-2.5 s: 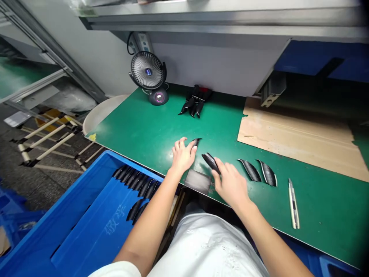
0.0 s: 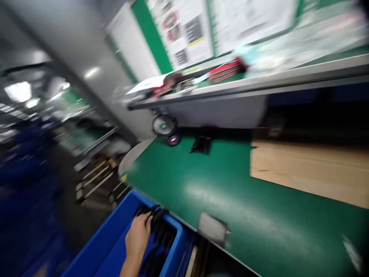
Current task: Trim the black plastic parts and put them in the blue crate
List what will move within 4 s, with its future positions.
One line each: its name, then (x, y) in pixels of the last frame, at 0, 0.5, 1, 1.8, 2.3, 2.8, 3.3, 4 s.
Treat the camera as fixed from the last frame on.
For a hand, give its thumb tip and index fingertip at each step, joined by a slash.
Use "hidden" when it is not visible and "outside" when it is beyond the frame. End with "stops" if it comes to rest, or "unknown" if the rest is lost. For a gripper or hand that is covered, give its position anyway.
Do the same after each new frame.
curved black plastic part: hidden hidden hidden hidden (304, 138) (252, 167) (280, 198) (267, 187)
curved black plastic part: hidden hidden hidden hidden (331, 167) (290, 220) (290, 241) outside
curved black plastic part: hidden hidden hidden hidden (310, 151) (263, 159) (280, 175) (279, 201)
curved black plastic part: hidden hidden hidden hidden (365, 168) (330, 223) (338, 218) (350, 210)
black plastic sprue runner: hidden hidden hidden hidden (329, 150) (286, 188) (272, 199) (277, 228)
curved black plastic part: (153, 211) (137, 252) hidden hidden hidden hidden hidden hidden
curved black plastic part: (157, 216) (143, 256) hidden hidden hidden hidden hidden hidden
left hand: (150, 217)/(152, 214) (138, 259)/(137, 258) (174, 209)/(174, 204) (247, 167)/(245, 173) (254, 165)/(251, 170) (274, 186)/(259, 173) (272, 205)/(275, 211) (263, 203)/(256, 211)

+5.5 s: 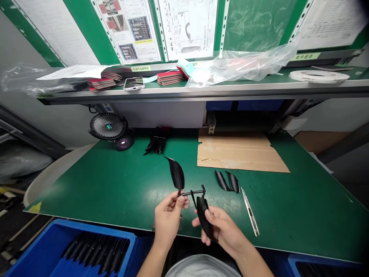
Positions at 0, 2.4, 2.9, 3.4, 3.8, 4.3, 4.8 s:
white utility knife: (250, 213) hidden (249, 199) (203, 220) (195, 226) (193, 218) (206, 210)
curved black plastic part: (176, 173) (145, 230) (173, 203) (182, 202) (176, 207) (174, 205) (172, 204)
curved black plastic part: (204, 218) hidden (177, 188) stops
left hand: (184, 198)/(183, 195) (151, 221)/(153, 204) (168, 186)/(169, 192) (173, 181)/(177, 191) (167, 185)/(174, 196) (163, 185)/(172, 197) (164, 184)/(169, 191)

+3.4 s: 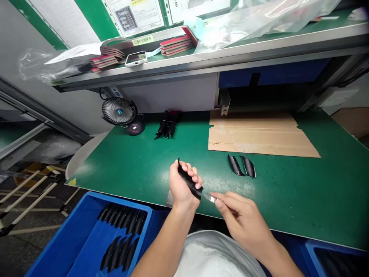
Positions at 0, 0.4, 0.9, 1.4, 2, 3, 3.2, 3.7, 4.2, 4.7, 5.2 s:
white utility knife: (212, 199) (203, 204) (202, 197) (216, 190) (191, 184) (198, 205) (198, 207) (198, 204) (214, 205) (230, 189) (227, 185)
curved black plastic part: (190, 182) (182, 185) (179, 183) (179, 183) (183, 176) hidden hidden hidden (177, 174) stops
curved black plastic part: (185, 168) (185, 168) (185, 168) (185, 168) (171, 175) (178, 185) (179, 189) (178, 191) (176, 187) (163, 170) (169, 170)
curved black plastic part: (235, 165) (235, 165) (235, 165) (235, 165) (235, 165) (235, 165) (235, 165) (235, 165) (235, 165) (235, 165) (215, 179)
left hand: (180, 160)/(185, 171) (174, 164)/(182, 176) (170, 164)/(179, 176) (172, 164)/(177, 171) (167, 161)/(169, 163) (163, 159)/(175, 171) (163, 161)/(177, 176) (163, 165)/(176, 180) (161, 163)/(171, 172) (163, 156)/(165, 161) (183, 168)/(193, 172)
right hand: (218, 204)/(209, 200) (207, 204)/(220, 221) (205, 199)/(210, 212) (200, 194)/(204, 189) (190, 185)/(191, 183) (205, 211)/(195, 203) (204, 213)/(195, 212) (204, 209)/(198, 212) (201, 209)/(201, 197) (222, 189)/(226, 200) (219, 183)/(215, 183)

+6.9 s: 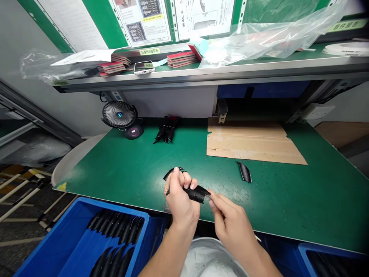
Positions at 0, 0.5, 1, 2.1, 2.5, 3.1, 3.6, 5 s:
white utility knife: (210, 199) (224, 202) (257, 178) (218, 201) (217, 200) (234, 201) (251, 202) (251, 201)
curved black plastic part: (181, 177) (181, 177) (181, 177) (181, 177) (181, 177) (181, 177) hidden (195, 209)
curved black plastic part: (195, 193) (199, 193) (236, 178) stops
curved black plastic part: (244, 172) (244, 172) (246, 170) (204, 198) (205, 197) (206, 196) (196, 188) (224, 181)
left hand: (180, 169)/(178, 189) (187, 166)/(185, 181) unknown
right hand: (216, 205)/(205, 193) (212, 197)/(212, 198) (251, 178)/(253, 182) (217, 204)/(207, 196) (219, 200)/(208, 197) (217, 195)/(218, 198) (232, 193)/(231, 198) (203, 217)/(196, 202)

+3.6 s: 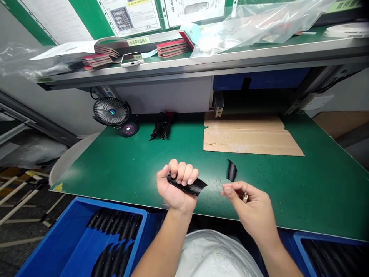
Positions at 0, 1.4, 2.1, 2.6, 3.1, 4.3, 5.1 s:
curved black plastic part: hidden (186, 206) (178, 202) (166, 208) (180, 204) (180, 203) (163, 202)
curved black plastic part: (189, 185) (217, 175) stops
left hand: (167, 166)/(172, 180) (183, 206)/(185, 209) (150, 187)/(152, 185) (150, 187)/(152, 186) (149, 188)/(151, 187) stops
right hand: (225, 189)/(225, 194) (198, 213)/(191, 198) (181, 203)/(179, 194) (186, 212)/(180, 205) (189, 203)/(185, 195) (181, 201)/(178, 192) (186, 205)/(176, 198)

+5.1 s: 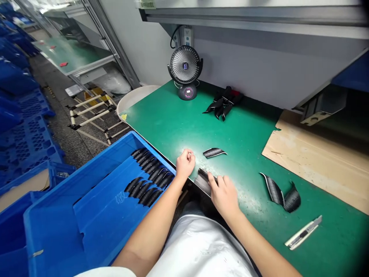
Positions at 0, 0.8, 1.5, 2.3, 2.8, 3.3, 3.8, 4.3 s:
curved black plastic part: (205, 176) (223, 185) (208, 173) (214, 183) (253, 188) (295, 193) (327, 219) (261, 176)
left hand: (192, 156)/(194, 156) (192, 156)/(194, 155) (194, 155)/(196, 155) (194, 155)/(195, 155) (230, 176)/(230, 166) (286, 193)/(279, 183) (309, 221)/(340, 215) (243, 172)/(247, 162)
right hand: (223, 193)/(215, 180) (224, 183)/(221, 175) (219, 187)/(217, 177) (220, 188)/(216, 178) (254, 202)/(252, 186) (344, 226)/(331, 206) (349, 240)/outside (285, 201)/(273, 192)

